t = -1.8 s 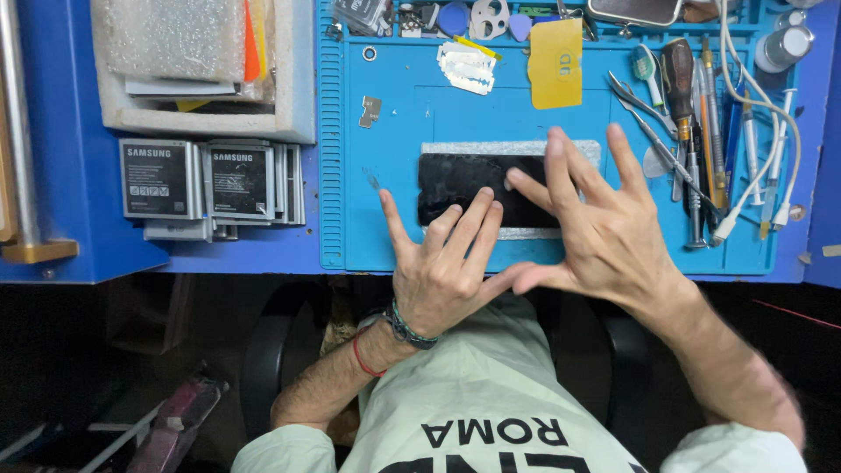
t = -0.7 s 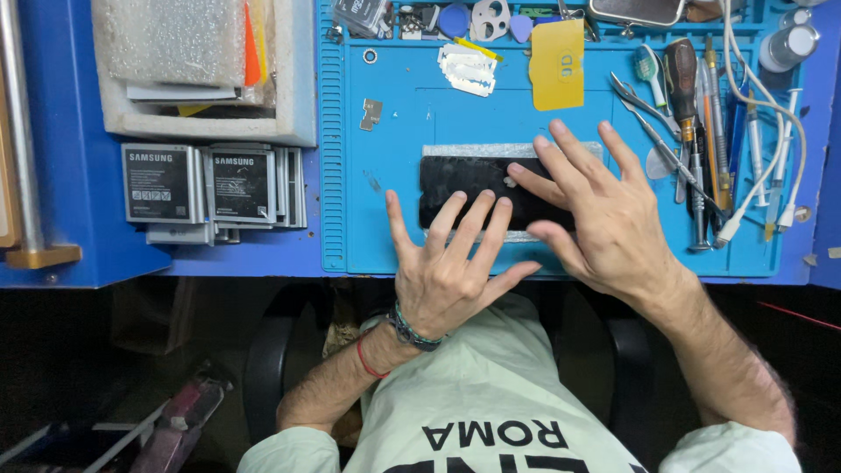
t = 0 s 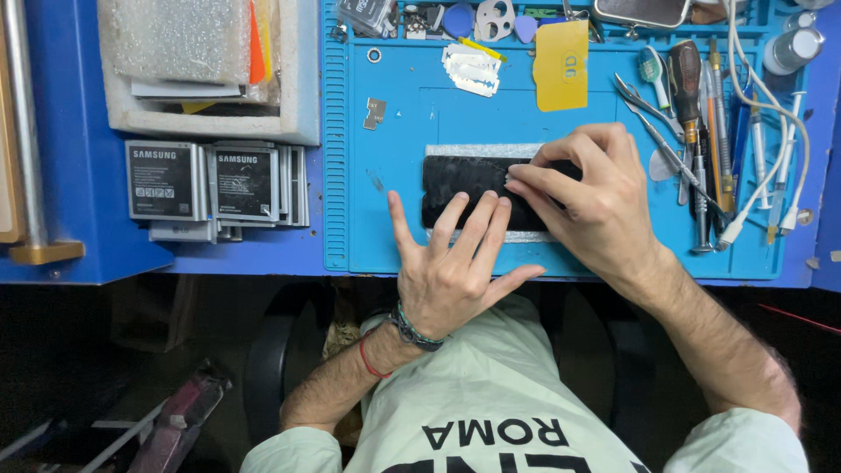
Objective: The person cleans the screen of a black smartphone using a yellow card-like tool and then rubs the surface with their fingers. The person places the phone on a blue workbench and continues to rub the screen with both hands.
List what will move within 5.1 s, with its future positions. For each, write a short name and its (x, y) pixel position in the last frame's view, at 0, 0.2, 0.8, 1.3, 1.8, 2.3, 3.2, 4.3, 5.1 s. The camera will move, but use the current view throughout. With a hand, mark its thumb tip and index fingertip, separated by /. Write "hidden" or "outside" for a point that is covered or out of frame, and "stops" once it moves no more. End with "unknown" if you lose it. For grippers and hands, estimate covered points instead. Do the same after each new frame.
small grey wad of adhesive: (510, 179) (554, 175) (536, 180) (525, 183) (520, 177) (517, 174) (515, 173) (520, 180) (518, 172)
right hand: (511, 174)/(517, 166) (558, 171)/(564, 163) (544, 179)/(541, 173) (534, 191)/(531, 182) (520, 220)/(518, 176) (526, 212)/(515, 169) (520, 209)/(511, 165) (528, 222)/(523, 175) (521, 216)/(522, 161)

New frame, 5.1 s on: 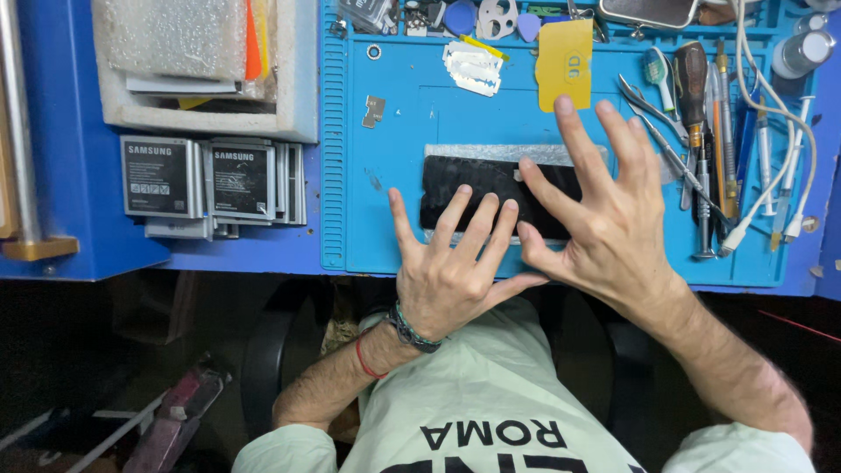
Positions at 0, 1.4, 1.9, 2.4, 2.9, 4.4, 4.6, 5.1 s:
small grey wad of adhesive: (518, 175) (523, 201) (520, 196) (519, 193) (525, 207) (519, 207) (509, 198) (525, 210)
left hand: (553, 273)/(509, 204) (552, 282)/(503, 216) (549, 279)/(502, 213) (545, 268)/(502, 214) (547, 279)/(501, 217) (541, 288)/(499, 220) (543, 285)/(500, 220) (484, 235)/(489, 179)
right hand: (520, 219)/(523, 164) (537, 247)/(528, 208) (522, 245)/(517, 190) (509, 248)/(511, 175) (537, 252)/(521, 203) (535, 255)/(515, 202) (516, 245)/(500, 192) (540, 254)/(526, 207)

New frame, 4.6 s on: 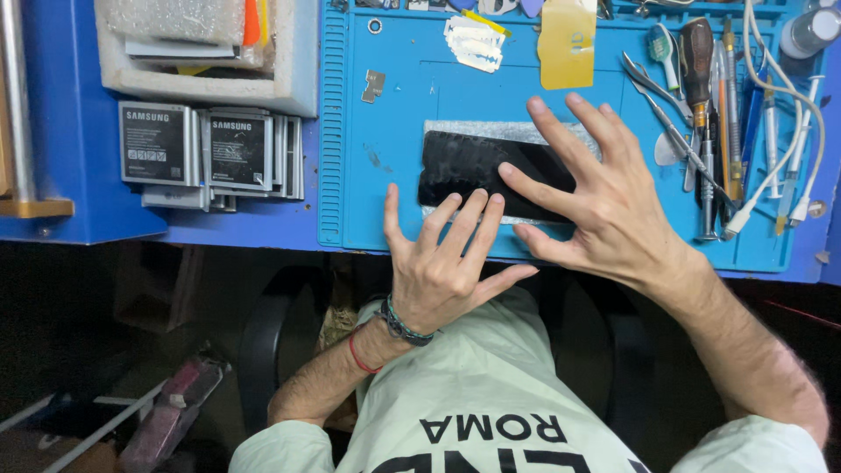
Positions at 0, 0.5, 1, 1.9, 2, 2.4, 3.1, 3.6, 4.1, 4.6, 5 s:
small grey wad of adhesive: (507, 176) (523, 188) (521, 189) (512, 185) (498, 176) (520, 192) (504, 180) (503, 178) (509, 186) (510, 187) (499, 182)
left hand: (540, 265)/(498, 198) (482, 214)/(486, 155) (485, 210)/(479, 138) (486, 206)/(484, 131) stops
right hand: (514, 224)/(498, 169) (539, 234)/(524, 184) (533, 239)/(520, 190) (528, 225)/(510, 184) (505, 222)/(490, 173) (543, 238)/(519, 199) (513, 228)/(485, 185) (510, 225)/(486, 180) (527, 230)/(497, 194) (540, 226)/(506, 192) (508, 224)/(482, 184)

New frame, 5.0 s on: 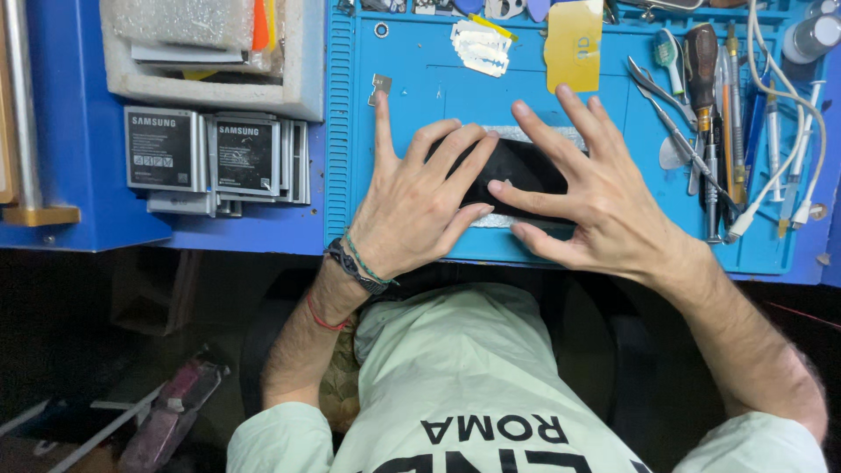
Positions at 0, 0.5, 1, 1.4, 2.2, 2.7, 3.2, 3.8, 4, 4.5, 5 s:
small grey wad of adhesive: (505, 185) (507, 181) (503, 182) (505, 173) (528, 186) (516, 169) (530, 179) (517, 173) stops
right hand: (513, 227)/(488, 188) (493, 240)/(499, 175) (499, 229)/(497, 172) (499, 214)/(498, 155) (543, 209)/(532, 187) (522, 233)/(507, 160) (557, 239)/(531, 177) (530, 229)/(510, 163) (532, 231)/(519, 170) (527, 234)/(517, 174) (510, 247)/(518, 175)

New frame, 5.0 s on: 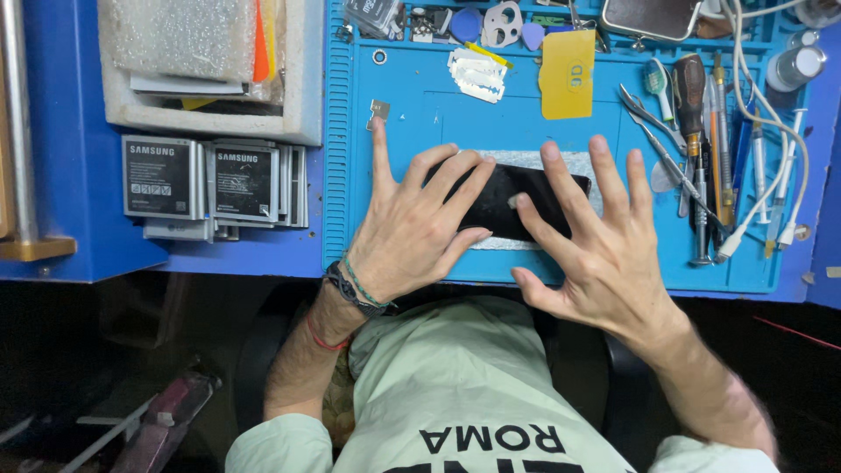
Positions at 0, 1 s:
right hand: (508, 271)/(516, 199) (485, 259)/(510, 192)

